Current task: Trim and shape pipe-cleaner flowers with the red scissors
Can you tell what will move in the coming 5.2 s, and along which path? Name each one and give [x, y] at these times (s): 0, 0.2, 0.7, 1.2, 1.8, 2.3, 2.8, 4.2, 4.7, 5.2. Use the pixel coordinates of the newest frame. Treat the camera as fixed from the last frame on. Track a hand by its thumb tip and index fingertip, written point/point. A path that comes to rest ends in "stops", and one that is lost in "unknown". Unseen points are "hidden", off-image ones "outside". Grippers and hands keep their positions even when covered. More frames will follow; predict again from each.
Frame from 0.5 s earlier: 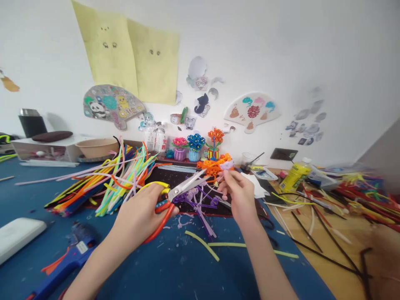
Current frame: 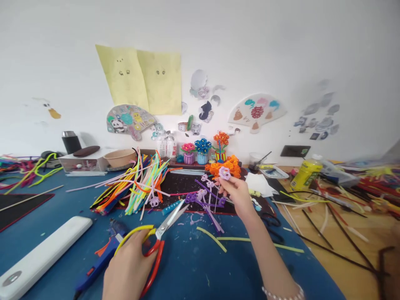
red and yellow scissors: [160, 232] [152, 237] [157, 229] [157, 229] [157, 229] [154, 216] [151, 200] [178, 199] [185, 203] [193, 208]
lilac pipe-cleaner flower with thin stem: [224, 173] [215, 175] [198, 189] [170, 165] [186, 177] [201, 167] [199, 167] [222, 164] [226, 165] [227, 168]
left hand: [152, 241]/[151, 233] [145, 252]/[142, 246] [204, 194]/[197, 180] [179, 161]/[176, 160] [188, 176]/[187, 173] unknown
right hand: [219, 178]/[216, 181] [216, 182]/[212, 186] [200, 193]/[200, 200] [199, 216]/[203, 227] [199, 196]/[199, 203] [204, 188]/[201, 197] [203, 191]/[202, 199] [198, 196]/[194, 203] [197, 199]/[190, 198] [199, 201]/[190, 201]

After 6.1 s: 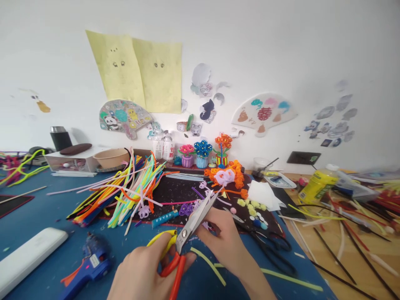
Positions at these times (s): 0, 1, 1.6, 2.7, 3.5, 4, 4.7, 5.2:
red and yellow scissors: [182, 237] [182, 235] [183, 235] [181, 201] [186, 213] [187, 209] [182, 221] [186, 231]
lilac pipe-cleaner flower with thin stem: [225, 177] [216, 171] [221, 175] [208, 181] [225, 180] [227, 181] [244, 186] [236, 186]
left hand: [185, 253]/[170, 268] [186, 252]/[168, 268] [186, 252]/[168, 270] [200, 215]/[193, 220] [202, 228]/[194, 235] [195, 221]/[186, 234] [179, 240]/[168, 239] [188, 247]/[171, 253]
right hand: [193, 225]/[181, 227] [195, 222]/[184, 227] [195, 221]/[188, 229] [194, 221]/[191, 226] [211, 205]/[211, 208] [198, 216]/[198, 221] [208, 210]/[206, 217] [206, 221]/[203, 225]

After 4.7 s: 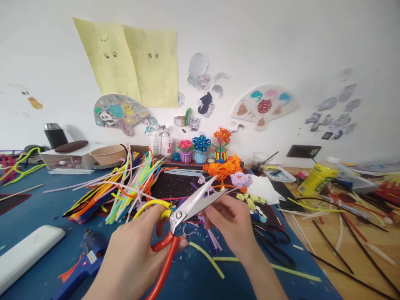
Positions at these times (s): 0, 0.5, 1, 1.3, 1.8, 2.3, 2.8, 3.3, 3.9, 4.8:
red and yellow scissors: [177, 217] [181, 227] [181, 225] [181, 225] [183, 226] [183, 225] [182, 227] [179, 227] [181, 227] [184, 228]
lilac pipe-cleaner flower with thin stem: [241, 180] [233, 180] [226, 178] [226, 178] [227, 179] [224, 178] [222, 179] [221, 179] [224, 177] [221, 178]
left hand: [175, 236]/[163, 236] [184, 243]/[166, 249] [183, 241]/[162, 253] [182, 242]/[161, 254] [178, 253]/[170, 245] [180, 245]/[171, 246] [178, 246]/[170, 247] [175, 249]/[161, 259] [179, 247]/[172, 246] [183, 249]/[173, 254]
right hand: [204, 206]/[201, 213] [202, 217]/[198, 221] [200, 214]/[193, 220] [200, 214]/[194, 220] [200, 212]/[199, 223] [199, 212]/[196, 222] [199, 214]/[196, 223] [198, 212]/[194, 221] [198, 213]/[195, 218] [199, 215]/[193, 223]

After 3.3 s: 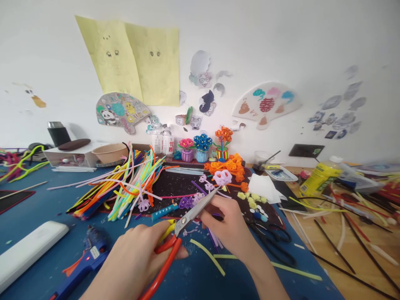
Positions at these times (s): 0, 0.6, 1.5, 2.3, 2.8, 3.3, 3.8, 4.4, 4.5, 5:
red and yellow scissors: [181, 224] [183, 225] [186, 225] [171, 213] [166, 212] [165, 207] [173, 216] [181, 225] stops
lilac pipe-cleaner flower with thin stem: [223, 178] [226, 176] [222, 176] [223, 178] [230, 183] [235, 190] [241, 191] [230, 192] stops
left hand: [177, 246]/[163, 255] [181, 244]/[174, 242] [185, 246]/[175, 250] [188, 219]/[181, 222] [193, 221]/[183, 229] [188, 213]/[181, 235] [179, 234]/[170, 227] [182, 245]/[169, 248] [181, 245]/[168, 249] [182, 244]/[168, 252]
right hand: [200, 210]/[196, 218] [200, 211]/[197, 215] [201, 212]/[194, 221] [196, 214]/[196, 220] [197, 212]/[194, 215] [194, 213]/[193, 216] [198, 209]/[197, 214] [198, 218]/[193, 221] [198, 218]/[194, 223] [197, 215]/[193, 223]

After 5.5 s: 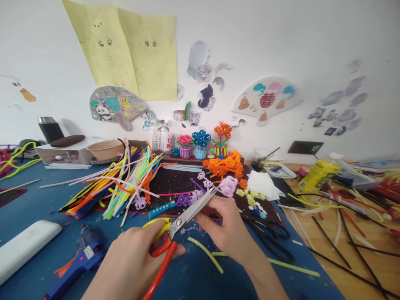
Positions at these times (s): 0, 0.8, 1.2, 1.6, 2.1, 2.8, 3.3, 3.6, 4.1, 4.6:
red and yellow scissors: [176, 225] [178, 227] [177, 227] [170, 218] [166, 224] [154, 215] [155, 216] [158, 216] [156, 205] [145, 202]
lilac pipe-cleaner flower with thin stem: [228, 187] [227, 186] [228, 188] [229, 183] [227, 185] [219, 175] [213, 179] [211, 178] [243, 169] [221, 181]
left hand: [177, 245]/[159, 254] [179, 246]/[162, 259] [179, 246]/[158, 259] [172, 240]/[161, 244] [187, 220]/[182, 240] [180, 220]/[180, 242] [181, 220]/[176, 246] [184, 218]/[180, 238] [177, 210]/[169, 215] [167, 208]/[163, 213]
right hand: [194, 213]/[193, 225] [195, 213]/[193, 223] [195, 212]/[192, 222] [197, 211]/[195, 216] [191, 217]/[191, 222] [187, 215]/[185, 219] [208, 191]/[208, 198] [207, 189]/[205, 194] [240, 178]/[243, 184] [224, 186]/[225, 182]

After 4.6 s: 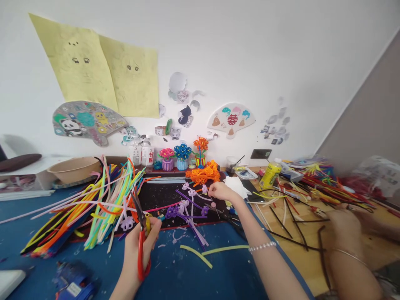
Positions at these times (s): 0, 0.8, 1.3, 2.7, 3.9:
red and yellow scissors: [142, 220] [144, 223] [145, 223] [156, 225] [158, 229]
lilac pipe-cleaner flower with thin stem: [205, 190] [195, 198] stops
lilac pipe-cleaner flower with fuzzy stem: [186, 186] [186, 186] [186, 186] [194, 169] [187, 192]
left hand: [164, 221]/[159, 228] [166, 222]/[159, 230] [165, 223]/[159, 230] [168, 227]/[162, 234] [177, 228]/[175, 241]
right hand: [208, 194]/[208, 190] [208, 199]/[208, 199] [226, 199]/[220, 197] [198, 190]/[197, 195] [179, 222]/[181, 223]

